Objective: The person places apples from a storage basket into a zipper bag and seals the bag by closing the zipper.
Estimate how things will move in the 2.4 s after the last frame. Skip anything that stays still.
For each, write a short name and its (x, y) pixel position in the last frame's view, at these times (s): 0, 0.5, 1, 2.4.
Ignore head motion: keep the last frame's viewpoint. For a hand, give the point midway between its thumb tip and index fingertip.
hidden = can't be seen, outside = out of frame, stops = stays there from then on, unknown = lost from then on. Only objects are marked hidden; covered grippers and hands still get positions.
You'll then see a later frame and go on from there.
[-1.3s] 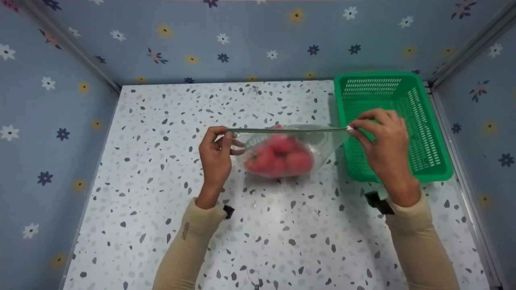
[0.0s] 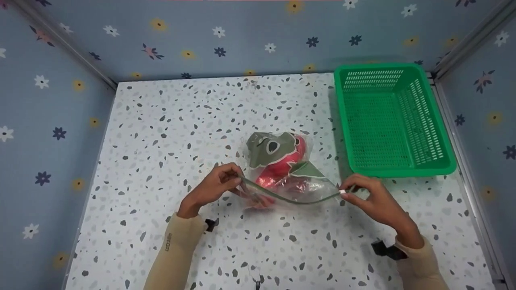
clear zipper bag with red apples: (284, 171) (285, 179) (286, 179) (275, 152)
left hand: (237, 176) (240, 188) (236, 141) (232, 106)
right hand: (334, 190) (329, 186) (312, 150) (304, 102)

